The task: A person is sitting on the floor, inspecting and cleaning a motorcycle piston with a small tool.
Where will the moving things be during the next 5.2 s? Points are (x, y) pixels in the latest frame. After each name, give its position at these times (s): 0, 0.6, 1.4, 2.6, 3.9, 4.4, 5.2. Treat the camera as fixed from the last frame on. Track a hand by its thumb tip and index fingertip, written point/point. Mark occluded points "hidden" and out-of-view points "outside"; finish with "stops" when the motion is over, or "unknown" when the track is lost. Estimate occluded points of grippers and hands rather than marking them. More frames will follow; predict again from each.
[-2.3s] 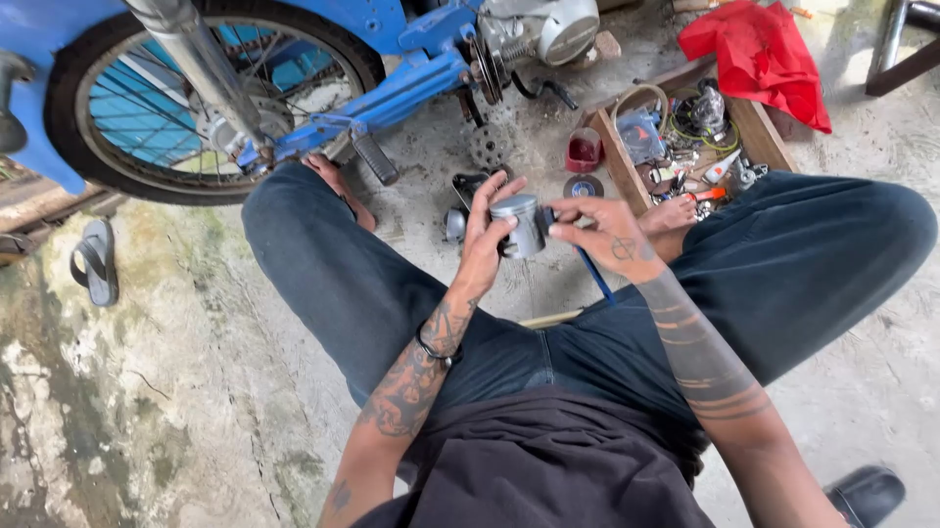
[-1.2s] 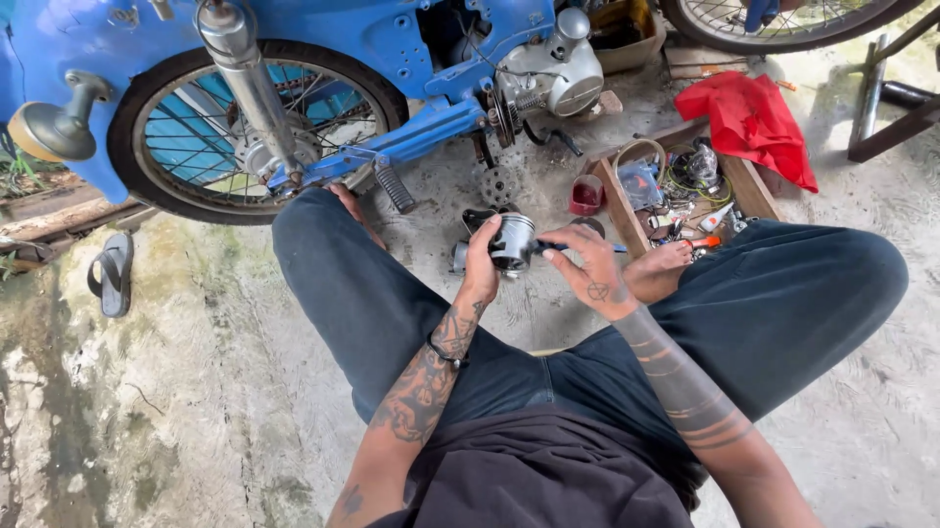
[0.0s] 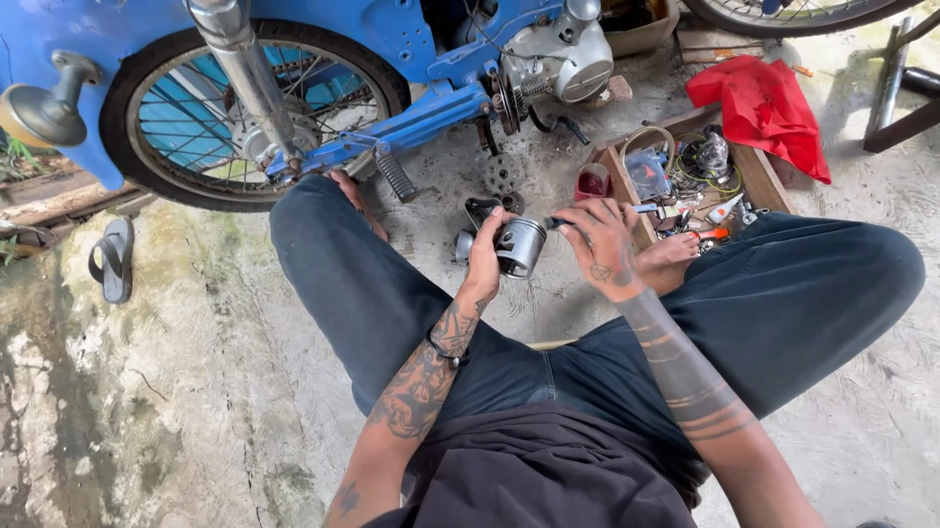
small blue-handled brush: (599, 216) (583, 235) (587, 226) (575, 234) (604, 220) (582, 236) (589, 229)
left hand: (500, 209)/(522, 217) (505, 212)/(525, 215) (509, 214)/(524, 197) (507, 210)/(525, 206) (499, 205)/(525, 199) (499, 207)/(530, 202) (520, 216)/(537, 209)
right hand: (562, 221)/(557, 215) (542, 248)/(535, 239) (561, 228)/(558, 216) (537, 241)/(531, 229) (567, 219)/(562, 209) (538, 242)/(532, 229) (556, 230)/(551, 218)

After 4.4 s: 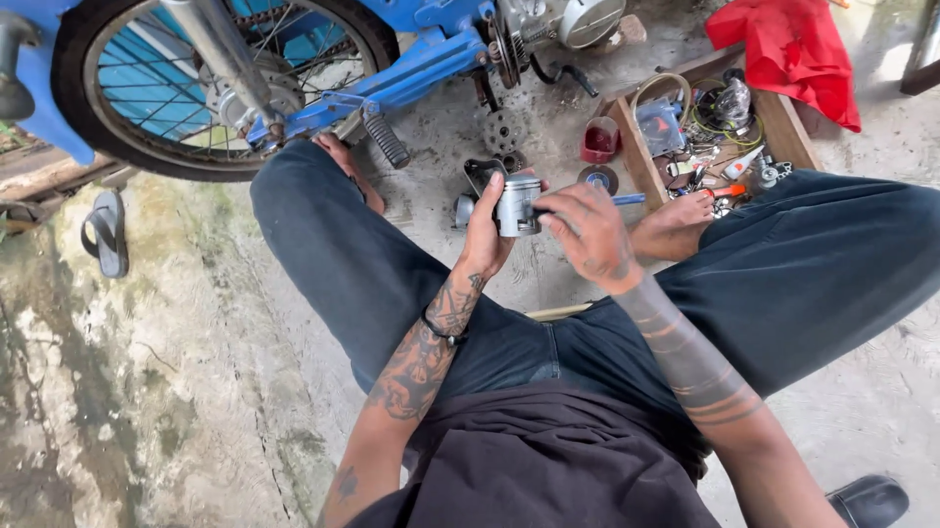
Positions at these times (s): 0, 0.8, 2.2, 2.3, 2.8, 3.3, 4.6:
silver motorcycle piston: (517, 205) (533, 213) (535, 211) (535, 212) (524, 208) (520, 206) (514, 194)
small blue-handled brush: (587, 207) (596, 199) (599, 192) (605, 186) (593, 205) (595, 198) (580, 207)
left hand: (498, 175)/(531, 168) (521, 185)/(539, 177) (526, 205)/(530, 161) (523, 202)/(526, 162) (506, 191)/(515, 161) (506, 185)/(522, 163) (492, 164)/(521, 158)
right hand: (540, 214)/(533, 200) (559, 201)/(554, 188) (555, 203)/(551, 192) (565, 193)/(560, 181) (547, 217)/(544, 203) (555, 208)/(549, 197) (556, 203)/(558, 187)

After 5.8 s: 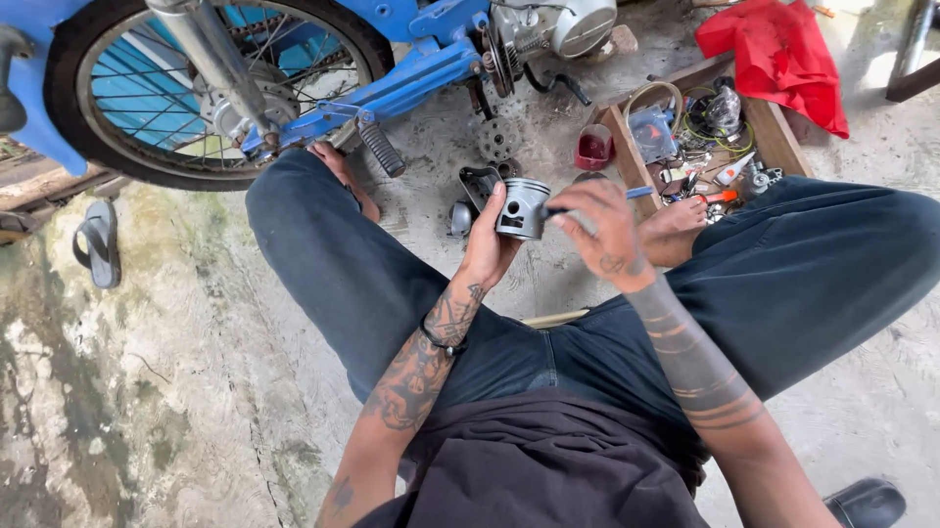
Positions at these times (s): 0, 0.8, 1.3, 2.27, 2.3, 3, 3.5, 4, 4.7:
silver motorcycle piston: (521, 208) (520, 207) (514, 216) (527, 226) (528, 222) (509, 220) (505, 218) (504, 210) (488, 217)
small blue-handled brush: (596, 201) (592, 196) (570, 227) (589, 227) (591, 223) (593, 191) (601, 171) (590, 177) (558, 189)
left hand: (502, 185)/(525, 186) (500, 182)/(526, 180) (500, 188)/(517, 192) (521, 195)/(530, 202) (522, 196)/(530, 204) (503, 194)/(513, 195) (493, 187)/(506, 195) (495, 209)/(511, 168) (500, 228)/(480, 174)
right hand: (555, 212)/(548, 200) (556, 209)/(550, 197) (535, 232)/(528, 219) (551, 226)/(546, 213) (551, 228)/(545, 216) (543, 208)/(537, 200) (544, 199)/(541, 191) (544, 188)/(531, 171) (528, 194)/(517, 179)

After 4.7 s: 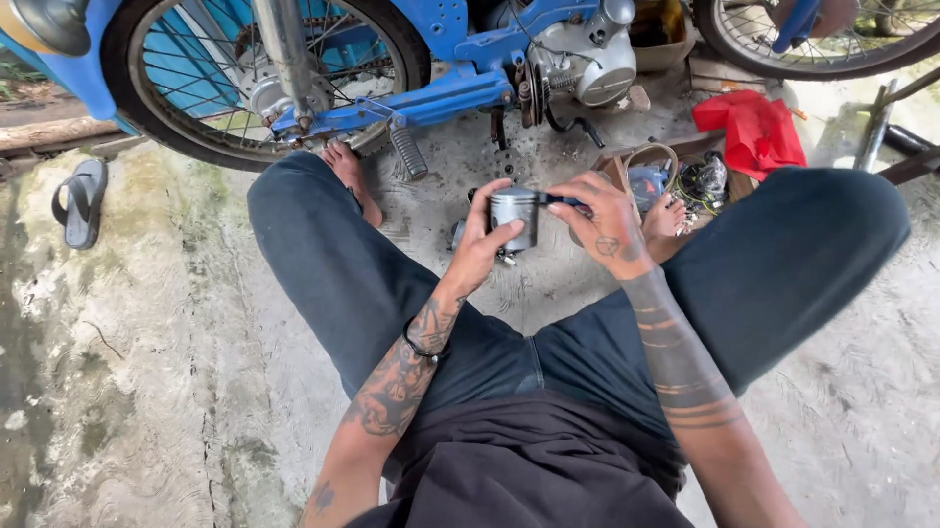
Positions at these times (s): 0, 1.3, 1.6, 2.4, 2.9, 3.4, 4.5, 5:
silver motorcycle piston: (513, 219) (542, 242) (542, 242) (550, 236) (549, 240) (546, 239) (538, 234) (536, 232)
small blue-handled brush: (580, 204) (610, 225) (610, 222) (618, 227) (614, 228) (607, 234) (605, 227) (604, 225)
left hand: (524, 229)/(510, 179) (534, 243)/(543, 192) (547, 251)/(545, 191) (550, 263)/(548, 211) (547, 270)/(552, 214) (546, 268)/(549, 208) (547, 248)/(537, 206) (539, 239)/(540, 200)
right hand: (552, 204)/(544, 189) (569, 231)/(566, 217) (567, 232)/(563, 218) (575, 227)/(569, 216) (564, 239)/(563, 226) (562, 241)/(559, 230) (578, 226)/(575, 210) (578, 227)/(576, 211)

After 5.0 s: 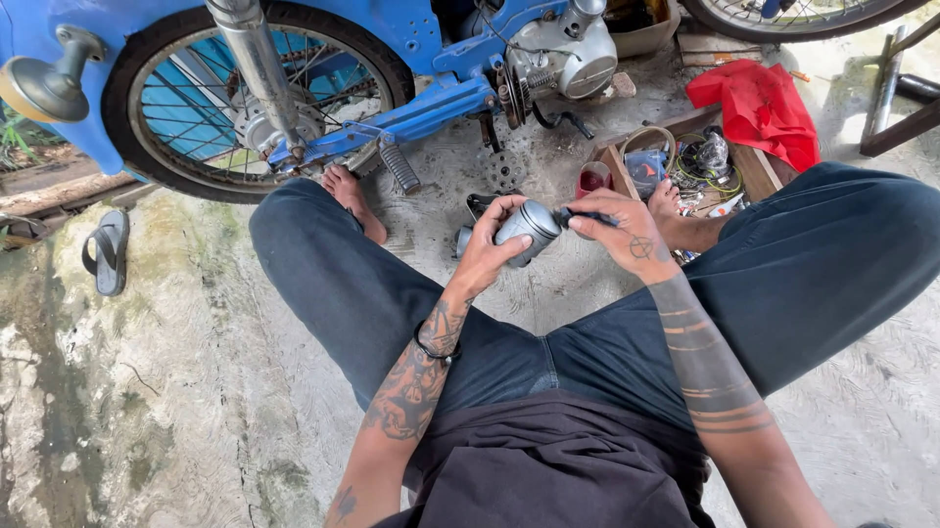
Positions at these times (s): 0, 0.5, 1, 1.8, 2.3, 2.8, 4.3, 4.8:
left hand: (528, 240)/(526, 202) (537, 247)/(528, 204) (540, 246)/(529, 205) (532, 238)/(527, 204) (527, 244)/(523, 200) (533, 246)/(529, 199) (502, 214)/(513, 192) (494, 207)/(514, 194)

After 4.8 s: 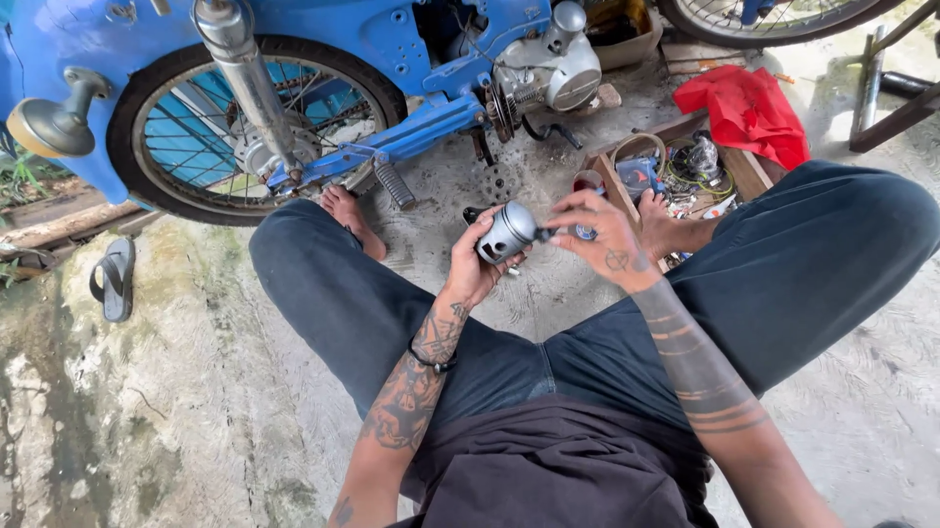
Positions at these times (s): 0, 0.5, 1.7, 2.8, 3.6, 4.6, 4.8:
left hand: (487, 219)/(507, 206) (497, 226)/(513, 212) (508, 239)/(509, 205) (505, 229)/(505, 204) (542, 256)/(509, 202) (533, 246)/(488, 209) (522, 240)/(491, 211)
right hand: (548, 239)/(544, 223) (549, 238)/(548, 220) (556, 222)/(560, 204) (552, 241)/(556, 221) (549, 240)/(551, 228) (546, 232)/(548, 221) (548, 230)/(549, 220)

